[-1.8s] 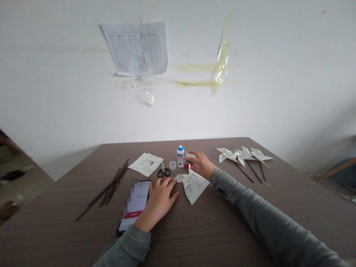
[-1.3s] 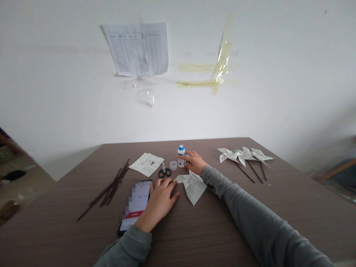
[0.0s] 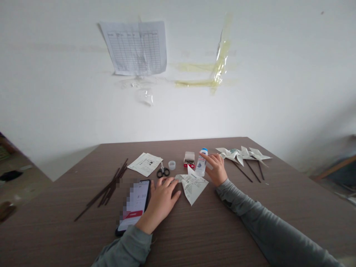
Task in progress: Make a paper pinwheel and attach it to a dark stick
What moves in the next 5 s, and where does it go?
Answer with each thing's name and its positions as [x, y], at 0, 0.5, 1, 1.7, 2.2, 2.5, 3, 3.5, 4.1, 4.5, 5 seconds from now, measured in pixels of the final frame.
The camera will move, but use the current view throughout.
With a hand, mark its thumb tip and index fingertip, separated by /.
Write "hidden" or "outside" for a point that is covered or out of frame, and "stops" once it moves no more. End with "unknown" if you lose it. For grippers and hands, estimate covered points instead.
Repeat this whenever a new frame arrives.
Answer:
white glue bottle with blue top: [202, 162] [203, 165] [194, 169] [193, 171] [193, 171] [194, 170] [202, 167] [201, 169] [204, 161] stops
right hand: [205, 165]/[196, 154] [193, 168]/[195, 171] [187, 174]/[191, 177] [186, 177]/[190, 178] [186, 178]/[190, 178] [187, 176]/[192, 178] [191, 172]/[194, 167] [198, 170]/[193, 162] [207, 164]/[200, 156] [201, 162]/[198, 162] [202, 166]/[203, 170]

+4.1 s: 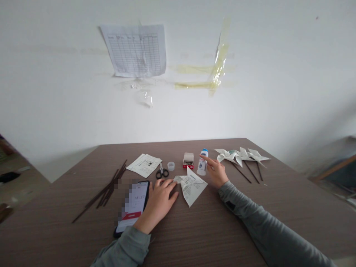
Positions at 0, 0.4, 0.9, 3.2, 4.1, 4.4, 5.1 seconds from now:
white glue bottle with blue top: [203, 162] [203, 162] [202, 163] [178, 157] stops
right hand: [206, 165]/[199, 157] [200, 163]/[197, 164] [201, 167]/[202, 171] [176, 161]/[178, 155] [191, 194]/[190, 193] [188, 200]/[190, 195] [195, 194]/[186, 192]

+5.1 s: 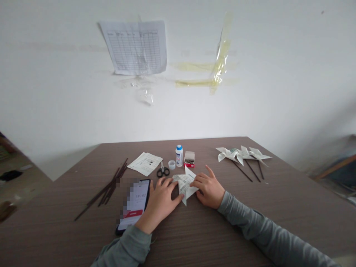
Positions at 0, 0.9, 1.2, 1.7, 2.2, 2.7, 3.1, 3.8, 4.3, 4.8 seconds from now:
right hand: [196, 192]/[187, 190] [192, 183]/[188, 184] [192, 184]/[187, 186] [191, 185]/[187, 187] [191, 184]/[186, 186] [191, 186]/[186, 187] stops

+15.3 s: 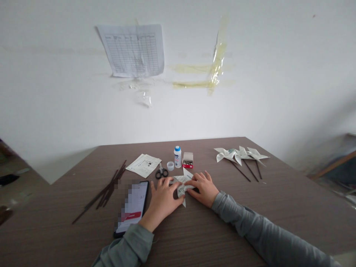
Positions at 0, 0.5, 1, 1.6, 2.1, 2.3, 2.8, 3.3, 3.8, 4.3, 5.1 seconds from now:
white glue bottle with blue top: [178, 157] [178, 157] [178, 157] [178, 157] [178, 157] [178, 157] [178, 157] [178, 157] [178, 157] [178, 156] [197, 166]
left hand: [179, 196]/[181, 185] [179, 196]/[181, 185] [177, 195]/[181, 180] [172, 194]/[180, 179] [170, 192]/[178, 177] [169, 192]/[178, 179] [171, 191]/[176, 183] [171, 191]/[176, 182] [171, 191]/[176, 182] [171, 191]/[176, 182] [173, 192]/[179, 184]
right hand: [186, 190]/[182, 186] [187, 189]/[183, 187] [190, 184]/[186, 185] [199, 184]/[189, 182] [198, 183]/[192, 184] [199, 184]/[193, 183] [198, 185]/[195, 183] [198, 178]/[192, 173] [185, 164]/[174, 159] [185, 160]/[172, 156] [201, 166]/[192, 156]

